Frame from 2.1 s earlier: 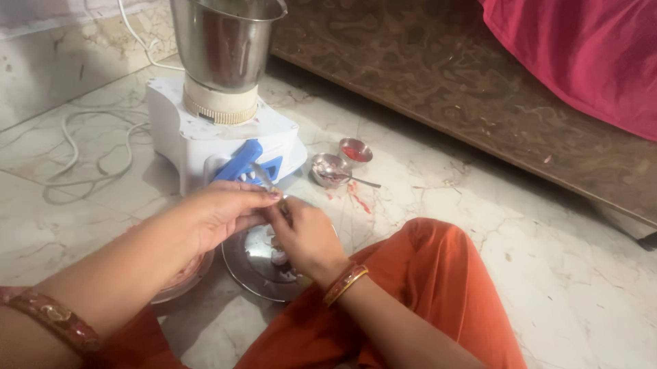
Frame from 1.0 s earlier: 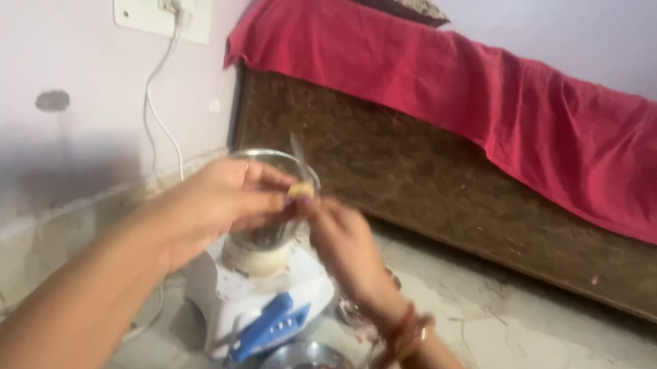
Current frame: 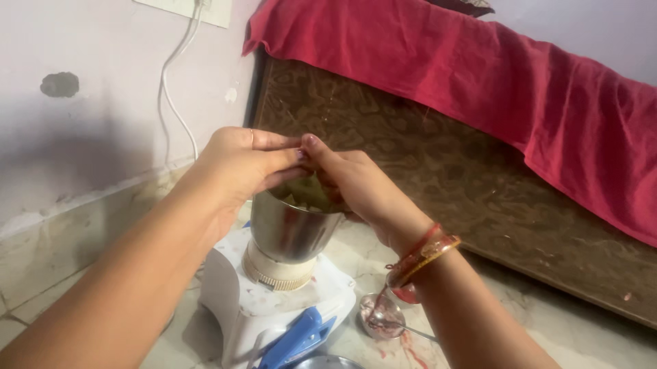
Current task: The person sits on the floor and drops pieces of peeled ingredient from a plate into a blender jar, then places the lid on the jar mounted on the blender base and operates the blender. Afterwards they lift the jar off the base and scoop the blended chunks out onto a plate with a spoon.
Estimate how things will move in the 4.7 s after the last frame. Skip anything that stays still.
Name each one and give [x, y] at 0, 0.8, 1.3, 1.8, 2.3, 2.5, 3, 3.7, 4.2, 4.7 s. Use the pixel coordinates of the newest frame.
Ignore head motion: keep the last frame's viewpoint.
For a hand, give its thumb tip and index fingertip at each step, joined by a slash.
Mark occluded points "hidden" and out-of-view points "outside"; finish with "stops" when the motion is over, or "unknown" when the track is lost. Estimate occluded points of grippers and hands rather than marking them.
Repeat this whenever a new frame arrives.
right hand: [313, 137]/[300, 182] [310, 138]/[297, 184] [314, 136]/[299, 182] [313, 136]/[298, 182] [314, 137]/[296, 179] [312, 134]/[299, 182] [309, 134]/[300, 187] [314, 133]/[305, 188] [312, 132]/[317, 189] [309, 132]/[319, 188]

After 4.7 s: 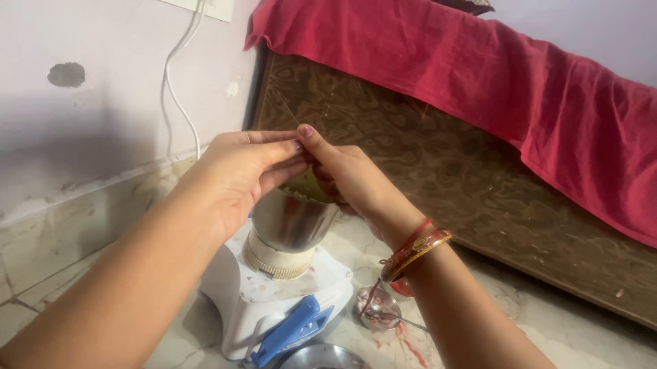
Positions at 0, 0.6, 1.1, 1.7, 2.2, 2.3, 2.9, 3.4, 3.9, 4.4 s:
knife with pink handle: hidden [291, 116] [290, 117] [320, 136] [364, 187] [386, 209] outside outside stops
round cream blender lid with clear dome: hidden hidden hidden hidden outside outside outside outside outside [329, 235]
left hand: [291, 140]/[296, 140] [291, 140]/[295, 140] [291, 139]/[295, 141] [283, 149]/[290, 128] [311, 206]/[307, 159] [318, 224]/[322, 185] outside/[298, 347] outside/[226, 357] outside/[260, 334] [263, 169]/[292, 183]
right hand: [309, 125]/[318, 179] [307, 125]/[324, 178] [307, 128]/[317, 182] [334, 145]/[339, 158] [362, 211]/[354, 181] [366, 224]/[356, 198] [335, 368]/[323, 357] outside outside/[281, 312] [279, 323]/[317, 187]

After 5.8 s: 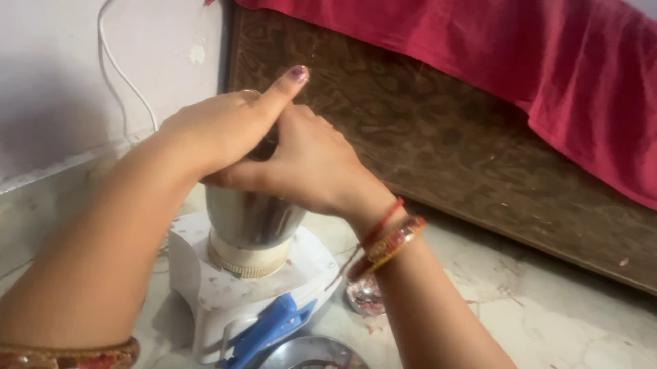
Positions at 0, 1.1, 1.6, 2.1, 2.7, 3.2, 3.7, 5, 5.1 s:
round cream blender lid with clear dome: [262, 150] [302, 174] [279, 149] [284, 146] [284, 143] [286, 142] [284, 141] [286, 148] [285, 147]
left hand: [295, 79]/[269, 107] [360, 133]/[303, 125] [325, 120]/[276, 118] [318, 133]/[277, 122] [318, 128]/[284, 116] [303, 124]/[285, 121] [302, 122]/[290, 117] [301, 136]/[285, 116] [302, 134]/[286, 111]
right hand: [218, 180]/[243, 123] [310, 205]/[328, 144] [281, 180]/[304, 122] [275, 296]/[287, 257] [283, 347]/[277, 317] [287, 346]/[270, 323] [285, 343]/[275, 326] [323, 216]/[319, 210] [310, 267]/[301, 266]

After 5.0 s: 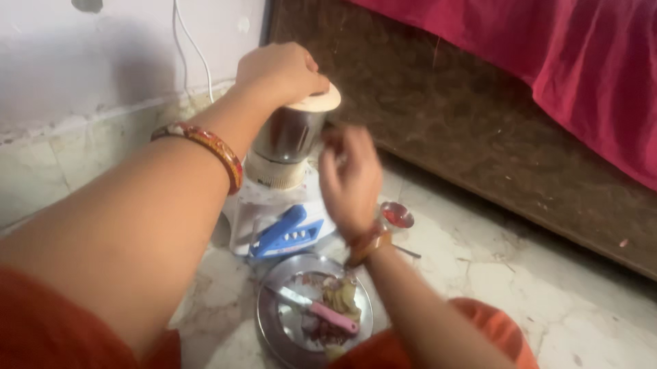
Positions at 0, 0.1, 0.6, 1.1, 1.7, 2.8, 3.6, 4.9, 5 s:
right hand: [331, 149]/[328, 144] [319, 192]/[312, 192] [295, 259]/[288, 241] [295, 255]/[291, 244] [313, 213]/[310, 214] [294, 271]/[290, 240] [286, 284]/[287, 227] stops

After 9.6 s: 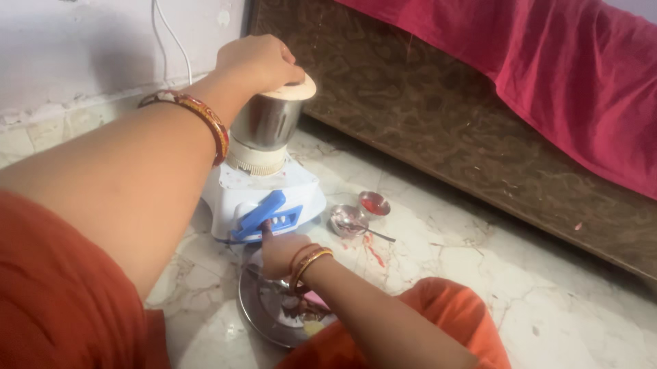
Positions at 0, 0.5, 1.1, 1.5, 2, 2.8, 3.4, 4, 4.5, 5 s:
right hand: [265, 267]/[270, 214] [272, 268]/[271, 216] [271, 275]/[272, 216] [272, 276]/[273, 215] [274, 268]/[271, 214] [276, 282]/[272, 215] [273, 282]/[274, 218] [271, 278]/[273, 214] [275, 275]/[272, 215] [274, 268]/[270, 214]

